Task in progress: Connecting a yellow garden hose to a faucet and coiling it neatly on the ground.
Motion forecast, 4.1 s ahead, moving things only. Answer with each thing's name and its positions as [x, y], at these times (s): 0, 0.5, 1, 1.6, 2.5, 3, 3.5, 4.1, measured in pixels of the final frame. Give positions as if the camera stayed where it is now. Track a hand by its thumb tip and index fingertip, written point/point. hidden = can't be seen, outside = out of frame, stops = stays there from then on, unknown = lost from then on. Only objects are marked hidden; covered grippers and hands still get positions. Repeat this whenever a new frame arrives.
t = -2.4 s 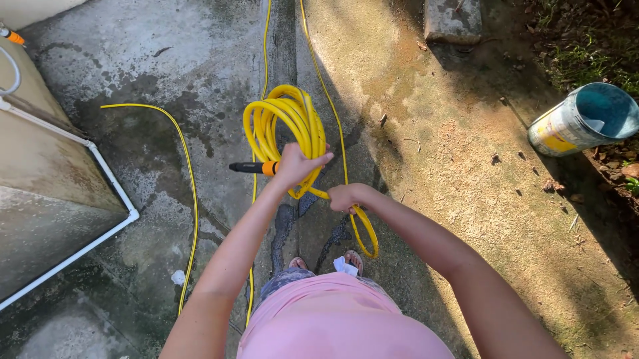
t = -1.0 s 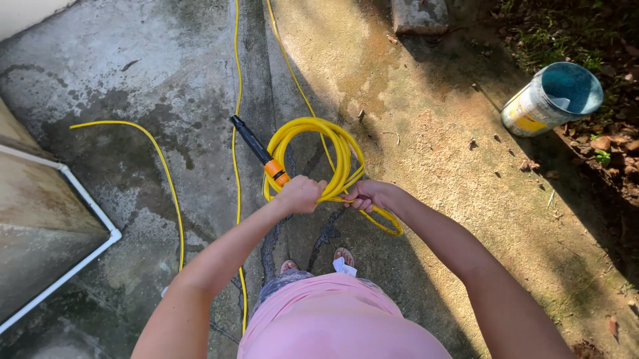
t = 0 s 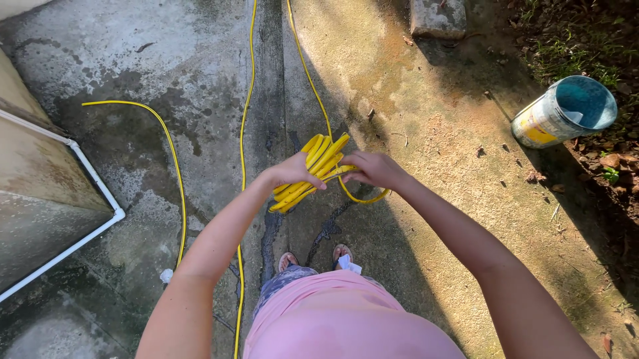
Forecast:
yellow garden hose with nozzle: [312, 170] [300, 167] [297, 176] [275, 171] [309, 174] [307, 189] [300, 197] [288, 222]
left hand: [324, 189]/[325, 173] [319, 189]/[307, 175] [314, 198]/[305, 185] [279, 176]/[282, 164] [312, 170]/[314, 165] [315, 193]/[320, 189] [294, 200]/[288, 187] [273, 230]/[262, 231]
right hand: [345, 181]/[342, 162] [338, 176]/[335, 167] [334, 187]/[336, 180] [357, 187]/[356, 186] [400, 186]/[416, 187] [324, 186]/[322, 152] [302, 174]/[293, 163] [314, 195]/[294, 166]

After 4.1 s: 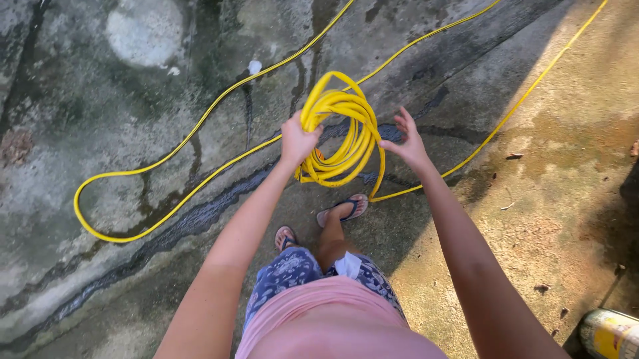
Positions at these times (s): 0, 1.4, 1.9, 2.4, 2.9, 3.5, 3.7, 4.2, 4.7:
yellow garden hose with nozzle: [337, 135] [313, 164] [319, 160] [322, 166] [330, 165] [328, 171] stops
left hand: [323, 125]/[316, 114] [302, 166]/[299, 165] [315, 169]/[313, 171] [312, 170]/[297, 171] [317, 163]/[309, 164] [358, 178]/[357, 180] [367, 167]/[369, 171] [314, 175]/[307, 181] [313, 182]/[309, 185]
right hand: [378, 145]/[399, 107] [341, 135]/[344, 132] [341, 132]/[348, 129] [346, 146]/[354, 152] [353, 144]/[359, 151] [361, 151]/[358, 157] [371, 184]/[362, 186] [373, 195]/[373, 197] [366, 196]/[363, 196]

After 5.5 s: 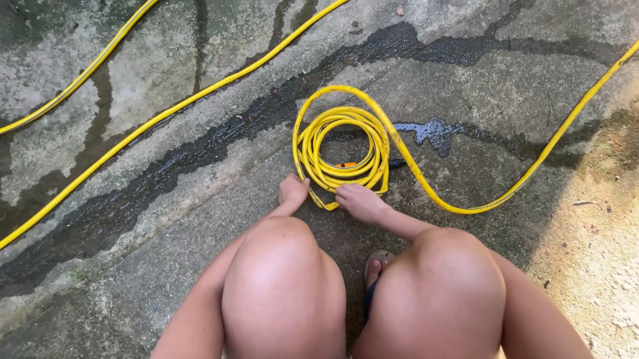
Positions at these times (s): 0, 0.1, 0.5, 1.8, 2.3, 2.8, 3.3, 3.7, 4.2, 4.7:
yellow garden hose with nozzle: [342, 150] [344, 154] [346, 154] [340, 154] [349, 161] [348, 160] [349, 141] [345, 142] [347, 143] [335, 145]
left hand: [307, 180]/[298, 181] [303, 171]/[300, 174] [290, 153]/[303, 157] [295, 137]/[301, 142] [325, 147]/[325, 154] [322, 147]/[306, 123] [330, 134]/[316, 109] [380, 212]/[399, 206] [384, 208]/[394, 199] [326, 173]/[332, 172]
right hand: [346, 207]/[343, 200] [339, 207]/[333, 195] [323, 204]/[324, 197] [322, 174]/[325, 185] [448, 207]/[455, 198] [449, 255]/[449, 250] [412, 206]/[402, 209] [383, 218]/[379, 220] [434, 260]/[427, 237] [380, 130]/[385, 114]

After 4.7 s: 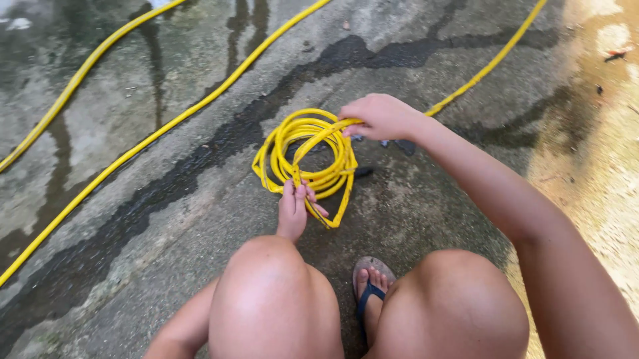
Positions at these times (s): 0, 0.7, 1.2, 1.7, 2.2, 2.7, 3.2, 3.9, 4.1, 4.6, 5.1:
yellow garden hose with nozzle: [306, 160] [289, 153] [297, 148] [295, 145] [297, 134] [296, 128] [299, 129] [291, 134] [290, 139] [286, 148] [290, 148]
left hand: [302, 188]/[308, 187] [272, 160]/[258, 162] [273, 156]/[255, 140] [265, 141]/[253, 133] [243, 126]/[240, 128] [235, 101]/[240, 99] [228, 104]/[239, 103] [226, 73]/[225, 81] [261, 102]/[252, 104] [283, 137]/[274, 110] [263, 148]/[253, 128]
right hand: [345, 138]/[348, 122] [322, 75]/[321, 76] [318, 89]/[319, 82] [357, 104]/[364, 105] [290, 196]/[279, 177] [287, 177]/[282, 179] [297, 165]/[297, 175] [354, 105]/[359, 101] [404, 97]/[407, 89] [377, 187]/[374, 197] [388, 138]/[380, 148]

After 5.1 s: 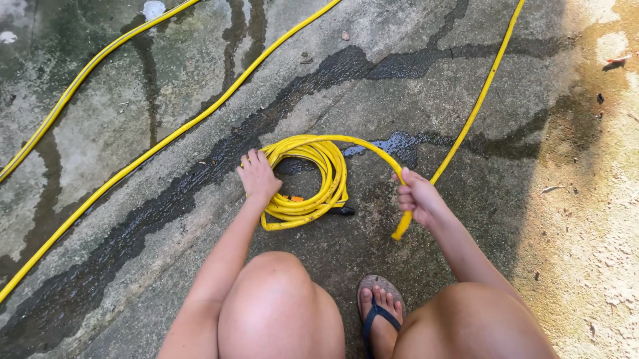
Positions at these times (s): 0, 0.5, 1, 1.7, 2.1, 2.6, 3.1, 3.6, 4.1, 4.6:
yellow garden hose with nozzle: [301, 179] [306, 173] [316, 173] [319, 184] [309, 183] [311, 189] [314, 191] [305, 189] stops
left hand: [272, 178]/[261, 158] [384, 178]/[391, 185] [385, 160]/[385, 160] [377, 166]/[388, 159] [406, 212]/[417, 205] [403, 205]/[410, 192] [377, 237]/[390, 232] [243, 210]/[259, 211] [279, 203]/[281, 207] [281, 201]/[278, 204]
right hand: [404, 168]/[395, 178] [391, 151]/[380, 151] [409, 209]/[405, 205] [413, 215]/[406, 223] [420, 219]/[414, 229] [494, 229]/[495, 225] [430, 204]/[444, 189] [382, 154]/[380, 142] [347, 189]/[343, 180] [361, 61]/[372, 58]

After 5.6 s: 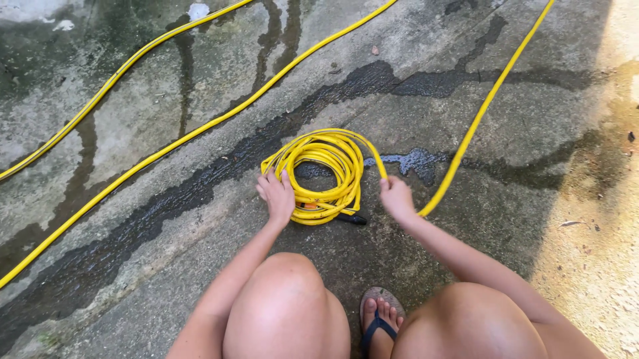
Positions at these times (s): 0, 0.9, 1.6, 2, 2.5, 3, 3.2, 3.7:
yellow garden hose with nozzle: [318, 177] [321, 191] [323, 196] [320, 193] [317, 187] [323, 175] [317, 175] [315, 167]
left hand: [285, 174]/[272, 168] [385, 194]/[389, 190] [391, 227]/[396, 216] [353, 198]/[358, 192] [335, 187]/[344, 190] [285, 194]/[289, 195] [282, 197]/[287, 199] [301, 185]/[301, 190]
right hand: [382, 179]/[381, 181] [404, 263]/[410, 252] [421, 271]/[428, 269] [414, 236]/[416, 215] [502, 225]/[516, 234] [355, 121]/[355, 116] [367, 102]/[377, 101] [423, 172]/[424, 176]

